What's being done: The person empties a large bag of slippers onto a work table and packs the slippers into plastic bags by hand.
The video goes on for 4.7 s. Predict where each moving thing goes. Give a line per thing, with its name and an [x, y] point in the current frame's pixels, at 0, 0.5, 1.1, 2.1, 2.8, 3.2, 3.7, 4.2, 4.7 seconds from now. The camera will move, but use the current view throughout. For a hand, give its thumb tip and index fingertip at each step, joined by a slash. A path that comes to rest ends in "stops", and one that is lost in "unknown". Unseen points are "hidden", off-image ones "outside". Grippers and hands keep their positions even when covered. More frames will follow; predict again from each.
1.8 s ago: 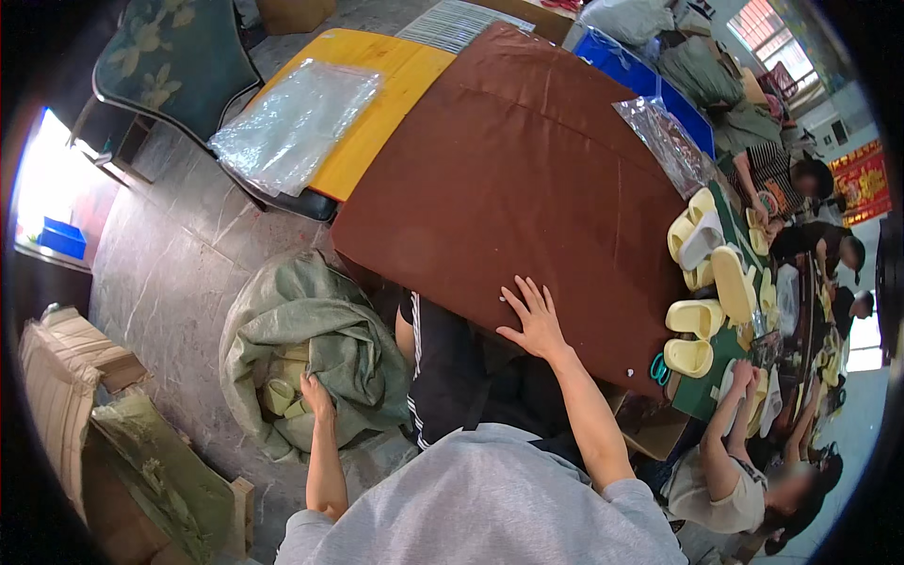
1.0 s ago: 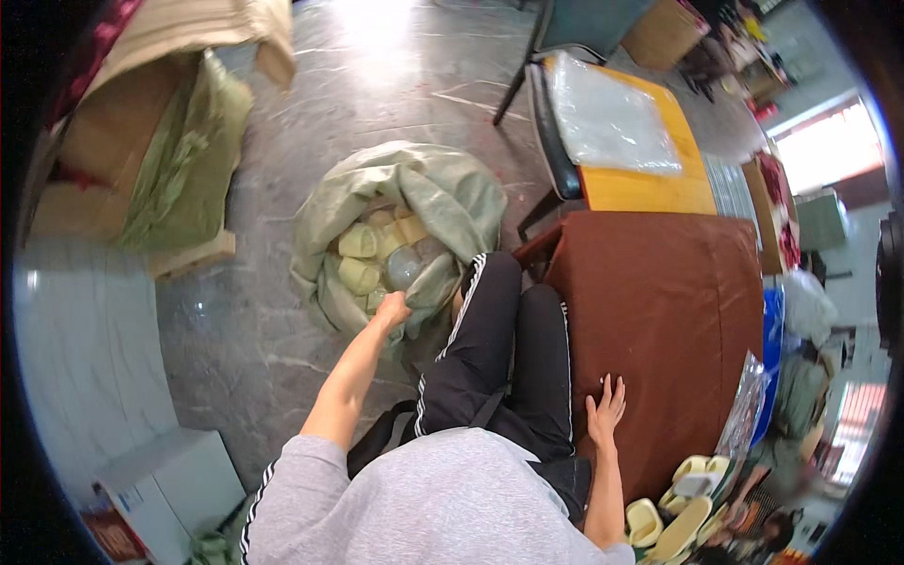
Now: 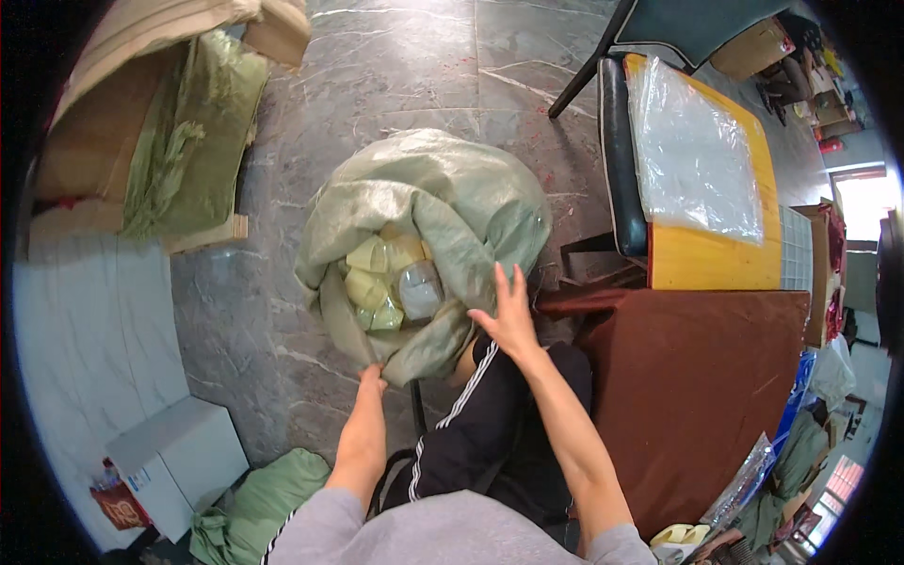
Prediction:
grey-green woven sack: [424, 247] [431, 236] [358, 183] hidden [770, 538] [740, 497] [755, 507] [773, 488] [768, 454]
pile of plastic-wrapped slippers: [391, 280] [416, 277] [308, 175] hidden outside outside outside outside [718, 561]
left hand: [379, 362]/[355, 373] [381, 355]/[388, 357] [138, 249]/[163, 232] unknown
right hand: [475, 313]/[502, 263] [523, 240]/[527, 217] [498, 215]/[488, 231] unknown

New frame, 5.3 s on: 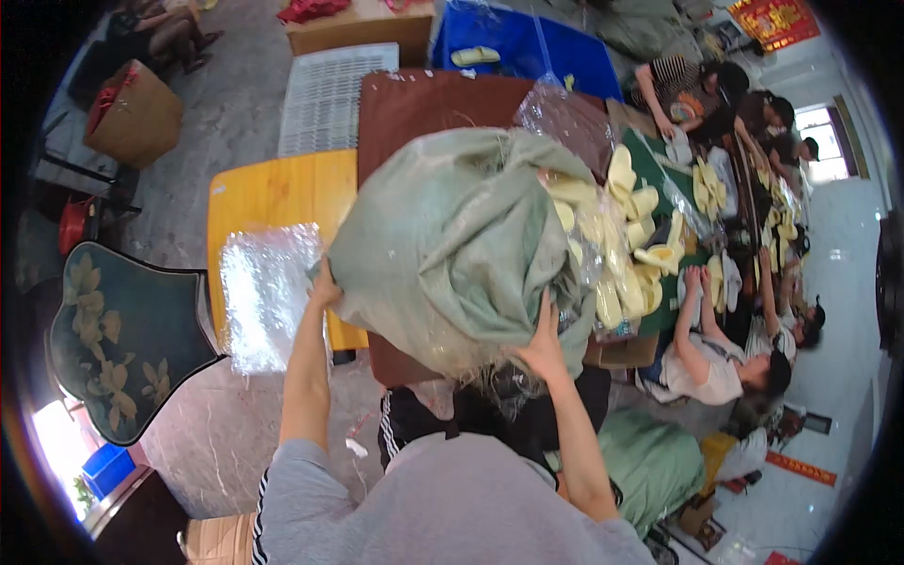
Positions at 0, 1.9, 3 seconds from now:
grey-green woven sack: [455, 251] [624, 221] [575, 218]
pile of plastic-wrapped slippers: [596, 247] [727, 332] [637, 321]
right hand: [505, 346]/[549, 291] [631, 230]/[622, 212] [742, 240]/[729, 223]

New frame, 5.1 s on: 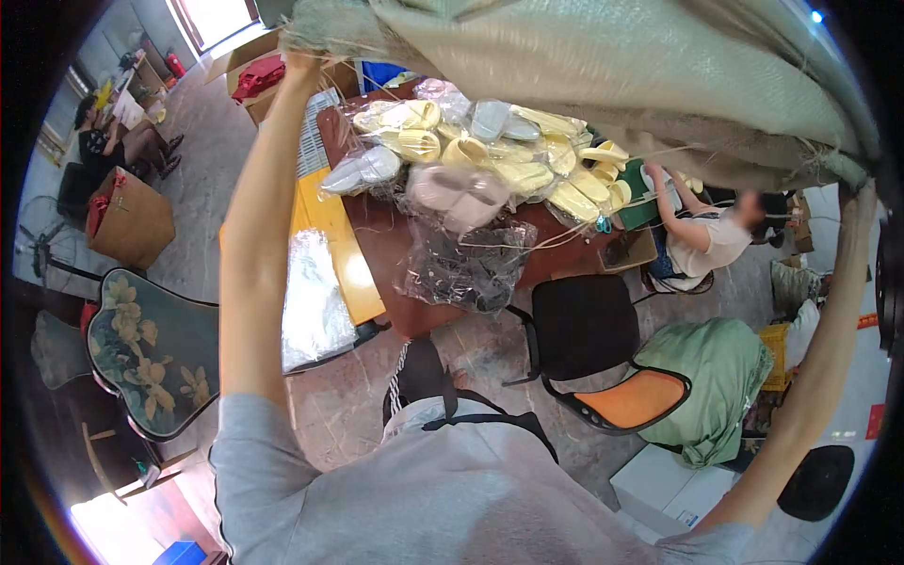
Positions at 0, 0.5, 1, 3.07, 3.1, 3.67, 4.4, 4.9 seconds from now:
grey-green woven sack: [621, 78] [746, 216] [643, 500] [738, 480] [740, 478] [752, 490] [735, 480] [759, 489]
bright green woven sack: [706, 381] [706, 381] [706, 381] [706, 381] [706, 381] [706, 381] [725, 386] [753, 384]
pile of plastic-wrapped slippers: [459, 177] [697, 293] stops

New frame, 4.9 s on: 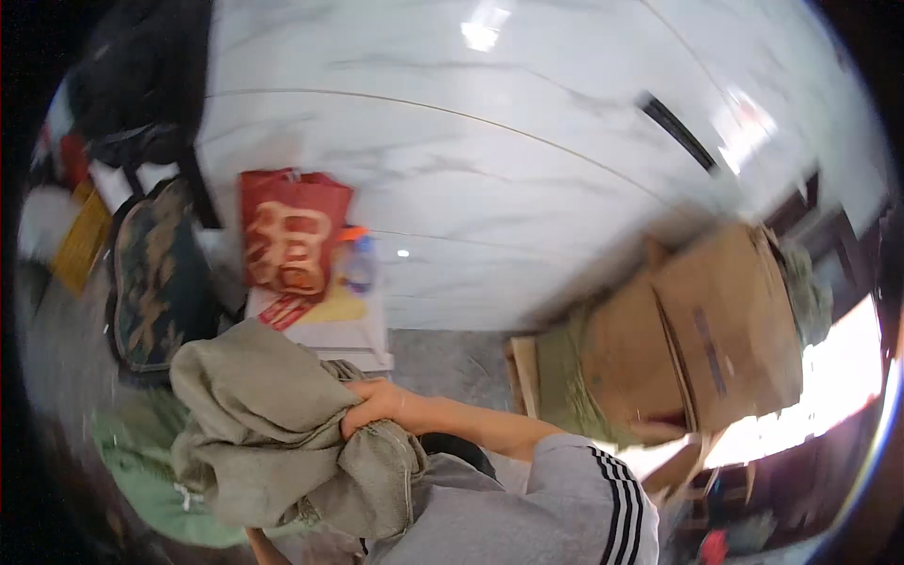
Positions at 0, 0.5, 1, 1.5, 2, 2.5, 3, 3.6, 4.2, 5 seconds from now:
grey-green woven sack: [282, 431] [743, 226] [809, 275] [806, 279] hidden hidden hidden hidden hidden hidden
bright green woven sack: [148, 473] [263, 446] [216, 449] [221, 457] [224, 467] [235, 487] [219, 470] [235, 507] [287, 503] [321, 478]
left hand: [267, 448]/[265, 438] [242, 483]/[237, 475] [259, 546]/[250, 542] [280, 540]/[267, 536] outside/[318, 558] outside [292, 512]/[314, 501] [337, 514]/[331, 507] [393, 514]/[383, 519] [387, 482]/[387, 518]
right hand: [358, 437]/[347, 428] [820, 280]/[811, 258] [784, 315]/[798, 287] [815, 295]/[821, 293] [498, 413]/[481, 407] [274, 466]/[270, 420] [274, 443]/[278, 436] [360, 552]/[355, 540] [389, 503]/[385, 506] [427, 435]/[420, 430]

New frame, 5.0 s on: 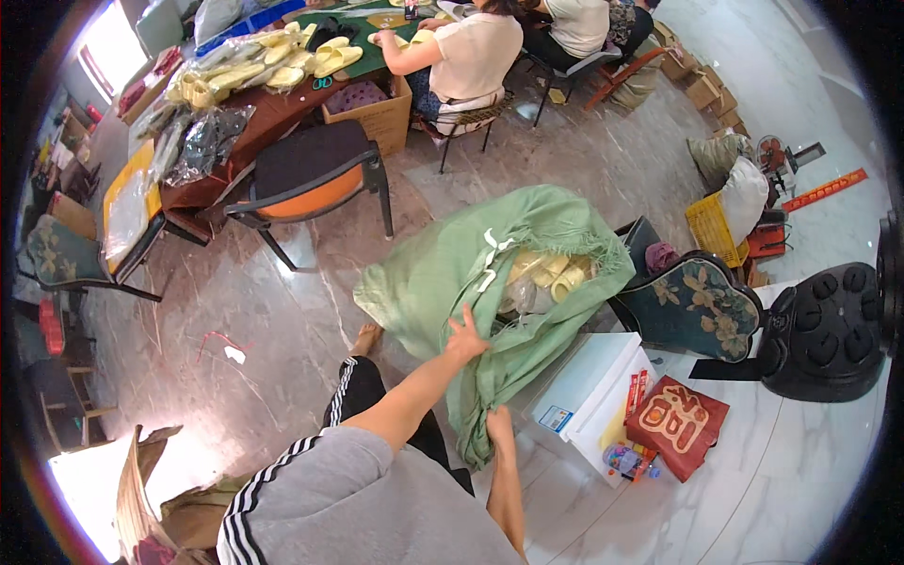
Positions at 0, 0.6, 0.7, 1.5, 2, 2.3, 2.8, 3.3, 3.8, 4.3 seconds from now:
bright green woven sack: [494, 297] [419, 317] [392, 329] [279, 348] [218, 333] [213, 340] [197, 337] [179, 330] [133, 329] [110, 330]
left hand: [491, 342]/[462, 306] [391, 358]/[397, 356] [370, 360]/[376, 360] [279, 387]/[286, 376] [223, 359]/[232, 351] [223, 371]/[229, 362] [210, 369]/[219, 359] [164, 333]/[172, 332] [115, 318]/[124, 313] [94, 321]/[102, 318]
right hand: [489, 406]/[489, 405] [429, 435]/[428, 436] [406, 444]/[406, 444] [245, 446]/[251, 443] [189, 417]/[196, 412] [175, 430]/[181, 423] [158, 426]/[168, 420] [175, 411]/[181, 411] [139, 392]/[145, 392] [118, 387]/[126, 389]

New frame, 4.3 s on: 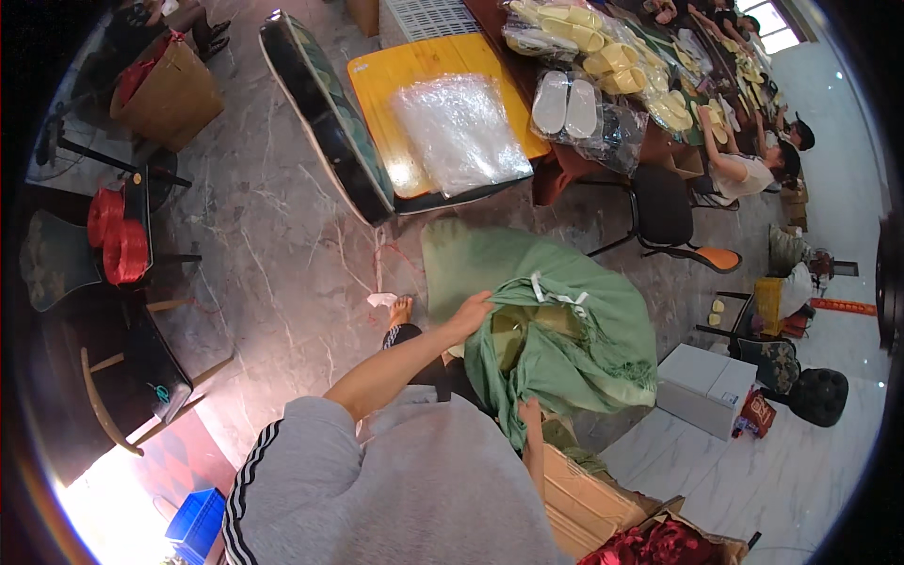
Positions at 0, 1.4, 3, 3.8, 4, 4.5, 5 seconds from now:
bright green woven sack: [544, 325] [579, 319] [510, 282] [544, 284] [553, 295] [577, 286] [582, 277]
left hand: [496, 306]/[498, 298] [459, 283]/[452, 285] [353, 229]/[342, 239] [446, 332]/[452, 318] [479, 333]/[485, 324] [575, 267]/[575, 254] [582, 230]/[580, 222]
right hand: [516, 396]/[519, 394] [647, 404]/[648, 391] [540, 397]/[538, 404] [605, 380]/[597, 371] [608, 409]/[608, 411] [612, 323]/[615, 307] [624, 282]/[624, 279]

